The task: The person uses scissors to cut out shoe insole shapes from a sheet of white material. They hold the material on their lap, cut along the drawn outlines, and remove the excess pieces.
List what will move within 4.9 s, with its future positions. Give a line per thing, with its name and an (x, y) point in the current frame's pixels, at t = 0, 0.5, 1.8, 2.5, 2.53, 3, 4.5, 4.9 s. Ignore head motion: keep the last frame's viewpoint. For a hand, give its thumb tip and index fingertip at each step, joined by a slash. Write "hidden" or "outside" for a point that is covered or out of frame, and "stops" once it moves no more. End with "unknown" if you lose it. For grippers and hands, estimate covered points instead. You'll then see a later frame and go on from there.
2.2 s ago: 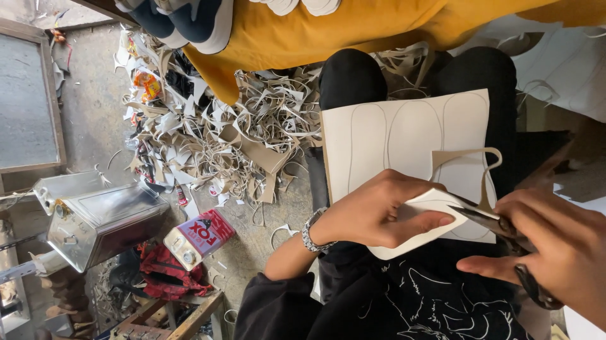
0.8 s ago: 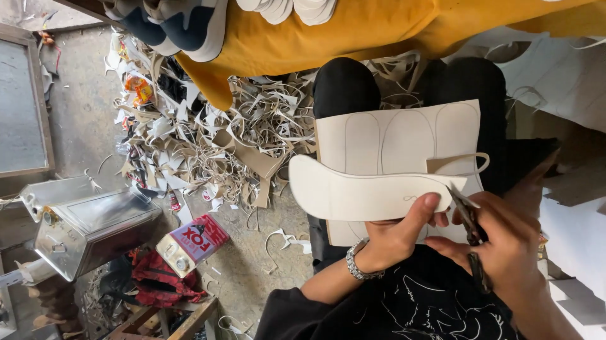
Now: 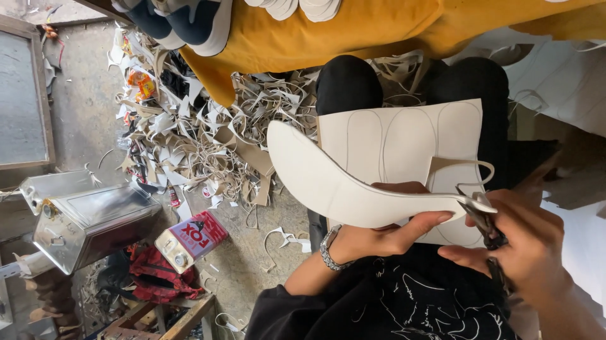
black-handled scissors: (483, 222) (487, 227) (475, 218) (464, 221) (464, 221) (455, 219) (460, 215) (463, 219)
white cut-out insole: (350, 194) (357, 175) (366, 154) (374, 162) (372, 165) (373, 170) (397, 173) (399, 171)
looped offcut scrap: (456, 165) (449, 168) (445, 173) (445, 173) (445, 173) (445, 173) (445, 173) hidden
left hand: (433, 215)/(441, 199) (412, 213)/(438, 210) (424, 204)/(426, 203) (405, 183)/(395, 211) (405, 184)/(397, 210) (406, 190)/(395, 216) (434, 203)/(429, 199) (435, 204)/(431, 196)
right hand: (441, 247)/(476, 223) (450, 273)/(485, 226) (431, 243)/(489, 232) (417, 250)/(468, 230) (416, 249)/(467, 229) (414, 250)/(465, 233) (416, 252)/(468, 230) (418, 259)/(465, 228)

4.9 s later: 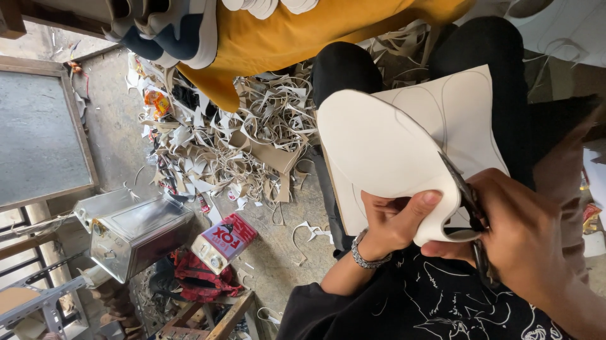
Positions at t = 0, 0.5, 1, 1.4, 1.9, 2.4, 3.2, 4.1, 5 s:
black-handled scissors: (470, 200) (474, 202) (485, 195) (491, 194) (492, 189) (500, 187) (512, 182) (484, 156) (511, 159)
white cut-out insole: (393, 159) (396, 163) (412, 163) (421, 148) (420, 156) (428, 162) (440, 157) (437, 37) hidden
left hand: (434, 189)/(430, 180) (437, 192)/(433, 180) (447, 198)/(447, 179) (432, 156)/(426, 175) (436, 165)/(430, 185) (441, 174)/(434, 189) (449, 169)/(426, 203) (434, 12)/(438, 16) (451, 95)/(440, 29)
right hand: (423, 248)/(475, 209) (425, 245)/(483, 209) (438, 247)/(482, 199) (443, 246)/(492, 202) (442, 238)/(498, 196) (443, 241)/(500, 190) (456, 230)/(511, 191) (459, 158)/(459, 172) (503, 151)/(491, 140)

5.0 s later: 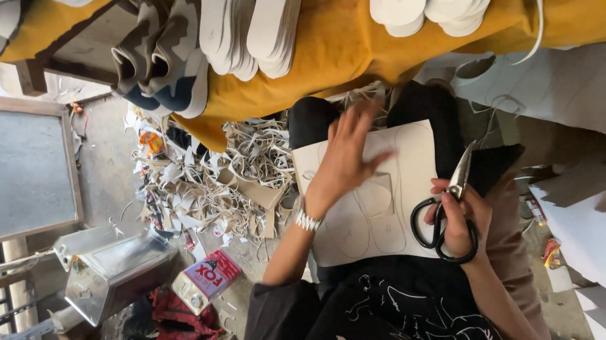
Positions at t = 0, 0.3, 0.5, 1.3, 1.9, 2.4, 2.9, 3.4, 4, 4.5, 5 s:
black-handled scissors: (453, 198) (444, 194) (450, 192) (512, 188) (445, 158) (507, 258) (464, 238) (460, 235) (479, 262) (513, 281) (465, 243)
white sheet with insole outlines: (374, 196) (374, 196) (374, 196) (362, 175) (362, 146) (388, 145) (404, 147) (405, 144) (394, 145) stops
looped offcut scrap: (382, 184) (353, 207) (304, 157) hidden hidden hidden hidden hidden hidden hidden hidden
left hand: (395, 146)/(380, 98) (319, 200)/(325, 195) (262, 175)/(265, 172) (310, 200)/(293, 181) (350, 216)/(333, 186) (403, 181)/(397, 170) (428, 180)/(428, 180) (430, 183)/(432, 208) (422, 180)/(429, 205) (422, 178)/(428, 204) (425, 178)/(429, 209)
right hand: (446, 192)/(436, 182) (436, 188)/(426, 181) (442, 188)/(431, 181) (491, 193)/(485, 173) (417, 159)/(432, 160) (476, 262)/(480, 250) (443, 249)/(446, 240) (439, 240)/(447, 243) (459, 256)/(465, 255) (496, 269)/(495, 284) (453, 246)/(454, 264)

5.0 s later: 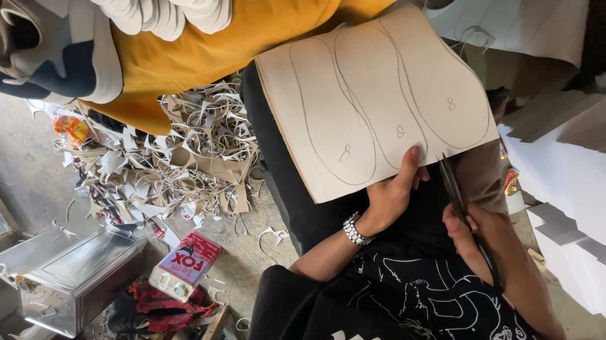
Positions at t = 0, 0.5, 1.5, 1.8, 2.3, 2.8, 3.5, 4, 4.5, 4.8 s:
black-handled scissors: (458, 208) (450, 197) (451, 188) (450, 190) (450, 190) (445, 190) (445, 197) (447, 193) stops
white sheet with insole outlines: (375, 104) (375, 100) (385, 109) (385, 111) (386, 110) (383, 112) (383, 111) (383, 116) (386, 118) (390, 121)
left hand: (418, 148)/(423, 181) (417, 145)/(418, 185) (424, 162)/(421, 195) (421, 164)/(419, 197) (422, 165)/(421, 196) (420, 167)/(417, 200) (420, 168)/(418, 197) (423, 172)/(418, 203) (425, 174)/(420, 205) (426, 177)/(421, 206)
right hand: (447, 215)/(446, 229) (440, 210)/(440, 219) (431, 204)/(443, 205) (433, 203)/(444, 207) (431, 204)/(442, 200) (432, 202)/(437, 204) (437, 210)/(440, 221) (432, 208)/(438, 213) (434, 208)/(443, 213) (440, 212)/(442, 214)

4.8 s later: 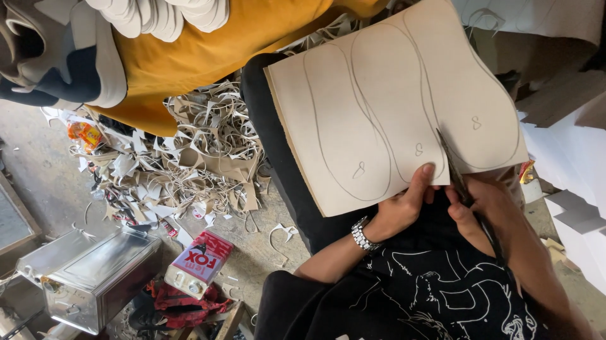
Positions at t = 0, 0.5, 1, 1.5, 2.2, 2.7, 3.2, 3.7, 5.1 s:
black-handled scissors: (458, 183) (455, 185) (458, 185) (467, 206) (467, 196) (465, 182) (451, 195) (447, 197) (374, 197)
white sheet with insole outlines: (393, 111) (394, 111) (396, 113) (376, 104) (375, 99) (377, 102) (377, 101) (397, 97) (386, 102)
left hand: (432, 167)/(429, 197) (433, 170)/(428, 200) (431, 170)/(427, 199) (415, 158)/(411, 194) (412, 157)/(418, 177) (412, 156)/(424, 201) (411, 153)/(429, 187) (410, 154)/(422, 177) (392, 151)/(381, 189)
right hand: (448, 202)/(451, 205) (456, 206)/(446, 201) (445, 202)/(444, 207) (455, 219)/(454, 216) (518, 201)/(440, 212) (513, 190)/(433, 190) (457, 238)/(428, 184) (438, 243)/(423, 186) (391, 232)/(394, 215)

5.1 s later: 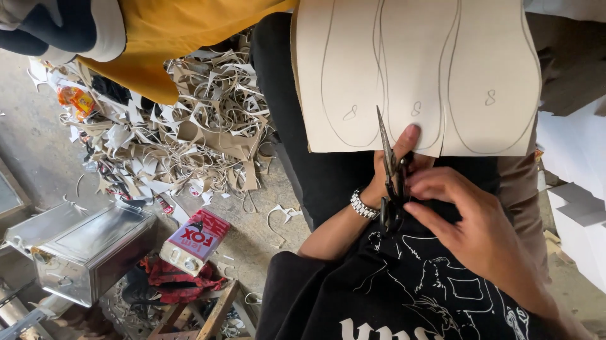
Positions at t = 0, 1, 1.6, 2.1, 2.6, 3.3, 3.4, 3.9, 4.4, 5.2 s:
black-handled scissors: (394, 175) (414, 162) (462, 180) (457, 183) (451, 172) (455, 174) (457, 174) (452, 175) (462, 166) (457, 161)
white sheet with insole outlines: (415, 71) (408, 66) (408, 66) (404, 66) (404, 66) (402, 65) (403, 68) (404, 73) (409, 82) (395, 94)
left hand: (416, 126)/(400, 167) (408, 123)/(405, 158) (425, 127)/(426, 124) (421, 127)/(415, 149) (424, 128)/(419, 151) (421, 125)/(414, 155) (425, 128)/(418, 161) (418, 134)/(415, 158) (438, 147)/(433, 168) (435, 172)/(431, 177)
right hand: (411, 211)/(415, 193) (415, 205)/(421, 153) (462, 214)/(455, 177) (454, 208)/(439, 201) (439, 189)/(432, 187) (460, 197)/(435, 193) (460, 195)/(436, 192) (459, 197)/(434, 195) (454, 180)/(440, 185) (448, 177)/(434, 181)

